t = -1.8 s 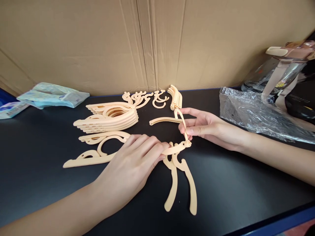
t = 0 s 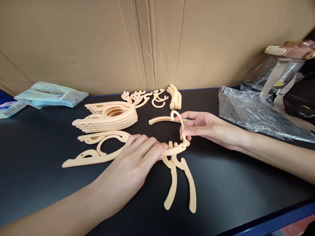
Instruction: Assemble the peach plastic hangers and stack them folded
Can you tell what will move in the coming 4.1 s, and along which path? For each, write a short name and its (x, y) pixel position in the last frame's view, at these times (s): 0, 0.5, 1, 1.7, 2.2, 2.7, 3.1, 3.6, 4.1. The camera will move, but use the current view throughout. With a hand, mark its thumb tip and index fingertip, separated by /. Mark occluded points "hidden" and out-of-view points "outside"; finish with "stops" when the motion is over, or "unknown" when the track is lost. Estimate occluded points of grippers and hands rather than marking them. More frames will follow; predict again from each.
peach hanger hook: (181, 120) (182, 121) (183, 120) (172, 129) (173, 130) (181, 121) (177, 126) (172, 129) (180, 133)
peach hanger inner arm: (169, 152) (168, 152) (168, 151) (167, 154) (162, 144) (162, 144) (164, 142) (147, 146) (121, 148)
peach hanger inner arm: (168, 119) (168, 119) (168, 119) (168, 119) (168, 119) (168, 119) (168, 119) (168, 119) (178, 116)
left hand: (156, 154)/(167, 153) (155, 153)/(168, 151) (153, 152)/(168, 147) (161, 152)/(169, 152) (153, 147)/(167, 146) (160, 149)/(165, 146) (167, 157)/(171, 144) (165, 160)/(167, 163) (165, 166)/(166, 170)
right hand: (180, 134)/(174, 124) (179, 134)/(177, 126) (177, 135)/(180, 126) (178, 138)/(171, 127) (179, 148)/(172, 144) (182, 132)/(183, 140) (186, 137)/(174, 138) (182, 152)/(170, 141) (183, 124)/(175, 118)

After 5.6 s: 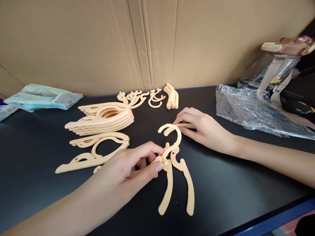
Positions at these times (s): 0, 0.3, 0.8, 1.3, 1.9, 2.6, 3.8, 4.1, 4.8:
peach hanger hook: (177, 130) (161, 129) (156, 127) (161, 132) (167, 134) (167, 133) (152, 132) (154, 132) (164, 129)
peach hanger inner arm: (133, 169) (136, 186) (132, 189) (128, 187) (132, 192) (137, 194) (147, 180) (148, 182) (166, 180)
peach hanger inner arm: (186, 125) (182, 127) (185, 130) (182, 146) (182, 151) (192, 145) (181, 132) (163, 124) (169, 125)
left hand: (166, 161)/(165, 164) (159, 153)/(161, 154) (159, 146)/(162, 157) (160, 143)/(168, 158) (165, 151)/(172, 170) (171, 163)/(176, 163) (167, 151)/(173, 168) (167, 155)/(174, 175) (165, 171)/(172, 171)
right hand: (178, 127)/(176, 128) (176, 130)/(174, 128) (181, 134)/(183, 133) (176, 155)/(169, 149) (174, 161)/(177, 155) (179, 163)/(183, 162) (172, 154)/(175, 143) (172, 162)/(165, 144) (173, 176)/(174, 148)

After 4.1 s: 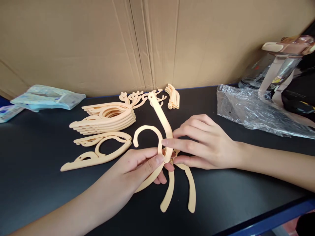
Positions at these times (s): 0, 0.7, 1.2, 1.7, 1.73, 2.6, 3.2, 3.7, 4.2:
peach hanger hook: (156, 131) (166, 128) (173, 120) (179, 124) (179, 124) (180, 124) hidden hidden hidden
peach hanger inner arm: (150, 179) (168, 178) (181, 154) (189, 142) (189, 142) (186, 145) (188, 152) (186, 159) (185, 159)
peach hanger inner arm: (165, 123) (171, 124) (173, 113) (176, 119) (176, 119) (175, 120) (174, 122) (177, 127) (177, 127)
peach notched hanger end piece: (171, 182) (171, 182) (171, 182) (159, 170) (160, 170) (156, 158) (159, 159) (155, 167) (156, 168)
left hand: (169, 153)/(175, 173) (167, 169)/(174, 170) (163, 166)/(174, 156) (163, 168)/(171, 148) (163, 167)/(171, 149) (159, 158)/(167, 148) (164, 161)/(159, 165) (174, 174)/(152, 176) (171, 171)/(155, 175)
right hand: (174, 160)/(166, 143) (175, 174)/(175, 147) (188, 124)/(176, 124) (184, 120)/(181, 124) (184, 120)/(181, 124) (175, 142)/(188, 140) (183, 160)/(194, 150) (183, 166)/(193, 161) (182, 166)/(192, 160)

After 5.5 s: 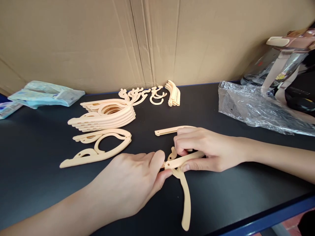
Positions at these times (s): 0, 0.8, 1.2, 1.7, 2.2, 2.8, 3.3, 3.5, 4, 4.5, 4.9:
peach hanger inner arm: (185, 159) (184, 162) (184, 164) (182, 167) (181, 166) stops
peach notched hanger end piece: (162, 166) (162, 171) (161, 171) (160, 171) (158, 171) (157, 170) stops
left hand: (166, 169)/(155, 177) (171, 170)/(156, 176) (172, 172)/(159, 177) (175, 181)/(159, 181) (173, 176)/(156, 180) (171, 173)/(154, 178) stops
right hand: (179, 171)/(191, 163) (180, 177)/(190, 167) (179, 179)/(189, 168) (178, 183)/(187, 170) (177, 180)/(186, 174) (177, 180)/(182, 174) stops

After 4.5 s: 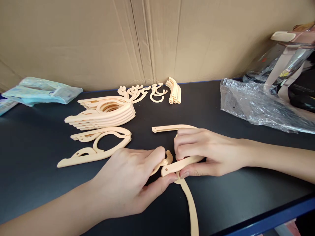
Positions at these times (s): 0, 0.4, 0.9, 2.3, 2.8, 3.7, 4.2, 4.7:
peach hanger hook: hidden hidden hidden (180, 132) (178, 128) (192, 142) (194, 137) (200, 150)
peach hanger inner arm: (182, 164) (182, 163) (182, 166) (190, 168) (193, 156) (183, 161) (186, 157) (186, 157)
peach hanger inner arm: (175, 127) (176, 125) (176, 126) (187, 106) (199, 107) (198, 128) (206, 145) (198, 133)
peach notched hanger end piece: (156, 168) (157, 170) (159, 176) (168, 173) (164, 156) (159, 136) (169, 134) (169, 134)
left hand: (172, 172)/(155, 177) (170, 171)/(157, 177) (168, 174)/(157, 179) (176, 189)/(183, 166) (159, 178)/(185, 180) (157, 147)/(162, 152) (159, 152)/(173, 148) (152, 158)/(176, 166)
right hand: (180, 180)/(183, 171) (179, 179)/(185, 172) (180, 183)/(185, 172) (186, 125)/(176, 132) (186, 121)/(176, 128) (185, 160)/(177, 152) (185, 129)/(183, 138) (182, 139)/(185, 150)

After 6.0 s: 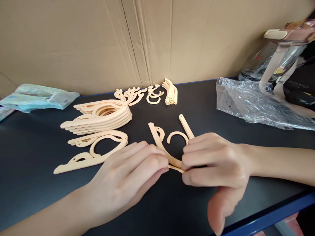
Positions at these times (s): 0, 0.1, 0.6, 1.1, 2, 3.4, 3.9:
peach hanger hook: (179, 134) (179, 134) (179, 137) (165, 141) hidden (164, 138) (158, 133)
peach hanger inner arm: (168, 157) (168, 157) (164, 159) (153, 133) (148, 131) (152, 130) (142, 131)
peach hanger inner arm: (189, 133) (189, 133) (189, 143) (166, 153) (166, 157) (164, 162) (166, 162)
peach notched hanger end piece: (156, 134) (156, 134) (153, 131) (165, 128) (163, 130) (165, 128) (160, 122)
peach notched hanger end piece: (179, 170) (190, 165) (186, 121) (185, 118) hidden (183, 133) (185, 137)
left hand: (160, 163)/(165, 170) (160, 160)/(166, 158) (159, 155)/(162, 151) (159, 161)/(165, 140) (160, 156)/(162, 158) (164, 162)/(163, 153) (155, 162)/(163, 165)
right hand: outside/(198, 188) (190, 208)/(196, 180) (178, 126)/(184, 122) (180, 121)/(176, 103) (170, 133)/(180, 142) (176, 124)/(176, 133) (181, 132)/(180, 142)

